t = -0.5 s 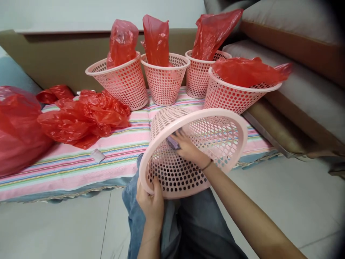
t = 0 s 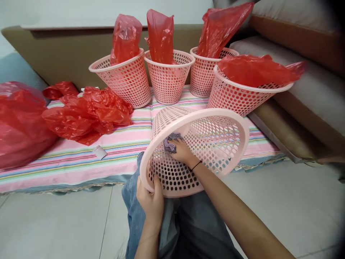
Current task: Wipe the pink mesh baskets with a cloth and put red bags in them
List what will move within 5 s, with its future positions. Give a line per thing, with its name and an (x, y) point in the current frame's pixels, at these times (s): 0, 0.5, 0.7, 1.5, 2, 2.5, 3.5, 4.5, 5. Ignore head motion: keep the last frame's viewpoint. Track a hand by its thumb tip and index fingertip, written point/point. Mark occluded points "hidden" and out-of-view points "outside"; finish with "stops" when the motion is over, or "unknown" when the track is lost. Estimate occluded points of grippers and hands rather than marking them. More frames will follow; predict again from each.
pink mesh basket: (190, 150) (190, 150) (191, 150) (183, 149) stops
purple-gray cloth: (171, 142) (174, 159) (184, 192) (178, 202) (178, 145) (168, 144) (167, 142) (183, 189) (202, 184)
right hand: (167, 153)/(167, 141) (176, 179)/(169, 163) (184, 215)/(175, 190) (179, 229)/(169, 198) (182, 159)/(170, 138) (164, 152)/(163, 139) (167, 153)/(163, 139) (189, 211)/(173, 186) (206, 194)/(200, 175)

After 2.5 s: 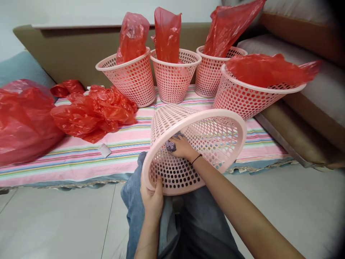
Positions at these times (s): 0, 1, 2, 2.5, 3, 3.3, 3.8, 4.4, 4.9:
pink mesh basket: (190, 147) (190, 148) (192, 149) (191, 150) (198, 156) (191, 154) (191, 153) (194, 151) (188, 150)
purple-gray cloth: (172, 143) (171, 142) (188, 190) (209, 186) (173, 143) (171, 139) (171, 140) (180, 193) (184, 194)
left hand: (159, 173)/(152, 165) (159, 174)/(149, 163) (159, 175)/(150, 167) (159, 172)/(148, 155) (162, 165)/(161, 139) (158, 169)/(143, 149) (156, 179)/(141, 171) (155, 177)/(143, 171) (152, 175)/(143, 163)
right hand: (168, 151)/(167, 139) (171, 153)/(167, 138) (194, 212)/(178, 186) (213, 195)/(207, 176) (173, 150)/(165, 139) (168, 151)/(166, 144) (166, 150)/(166, 145) (181, 217)/(174, 194) (185, 207)/(178, 187)

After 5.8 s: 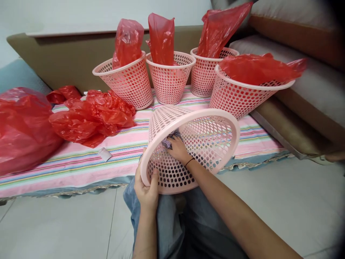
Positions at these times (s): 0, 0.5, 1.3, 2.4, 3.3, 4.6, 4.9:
purple-gray cloth: (170, 140) (170, 143) (182, 177) (182, 178) (181, 181) (174, 140) (172, 145)
left hand: (155, 169)/(143, 158) (153, 170)/(145, 166) stops
right hand: (165, 147)/(165, 140) (164, 153)/(163, 144) (181, 195)/(174, 179) (181, 195)/(175, 179) (182, 197)/(175, 182) (167, 147)/(168, 141) (169, 154)/(168, 149)

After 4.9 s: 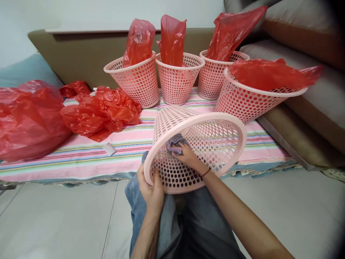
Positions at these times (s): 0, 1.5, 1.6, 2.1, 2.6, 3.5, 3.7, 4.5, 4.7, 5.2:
pink mesh basket: (192, 148) (203, 153) (199, 152) (195, 152) (194, 152) (204, 154) (196, 150) (199, 153) (201, 153) (205, 156)
purple-gray cloth: (176, 145) hidden (175, 140) (174, 140) (178, 167) (181, 137) (174, 136) (187, 190) (190, 204) (178, 143)
left hand: (157, 167)/(148, 163) (167, 157)/(166, 138) (164, 160)/(158, 144) (158, 170)/(150, 165) (157, 171)/(149, 166) (168, 162)/(164, 147) (161, 161)/(153, 148) (159, 165)/(158, 151) (161, 160)/(161, 145) (164, 163)/(170, 141)

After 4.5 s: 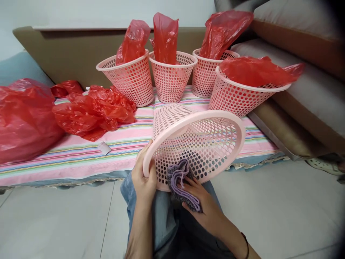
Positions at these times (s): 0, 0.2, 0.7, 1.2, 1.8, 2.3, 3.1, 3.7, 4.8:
purple-gray cloth: (182, 183) (184, 195) (173, 139) (171, 139) (177, 165) (188, 199) (173, 140) (172, 138) (201, 166)
left hand: (153, 160)/(152, 146) (154, 154)/(154, 140) (157, 157)/(163, 135) (154, 173)/(144, 164) (154, 166)/(146, 156) (151, 167)/(144, 161) (153, 167)/(147, 158) (153, 167)/(149, 157) (152, 168)/(146, 160)
right hand: (182, 203)/(174, 185) (188, 213)/(180, 191) (171, 145)/(168, 131) (164, 147)/(165, 139) (172, 179)/(168, 164) (196, 213)/(185, 193) (168, 149)/(169, 139) (167, 148)/(168, 140) (203, 172)/(199, 163)

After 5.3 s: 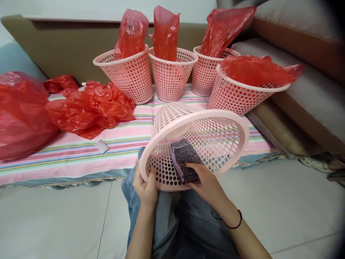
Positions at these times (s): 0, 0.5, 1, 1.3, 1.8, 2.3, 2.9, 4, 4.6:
purple-gray cloth: (186, 160) (186, 161) (187, 161) (187, 161) (184, 162) (183, 161) (185, 161) (185, 160) (181, 154)
right hand: (193, 180)/(186, 166) (195, 173)/(189, 170) (192, 175)/(188, 174) (190, 178)/(187, 179) (179, 156)/(177, 148) (170, 164)/(172, 151) (175, 175)/(174, 161) (190, 177)/(176, 163) (183, 166)/(179, 161)

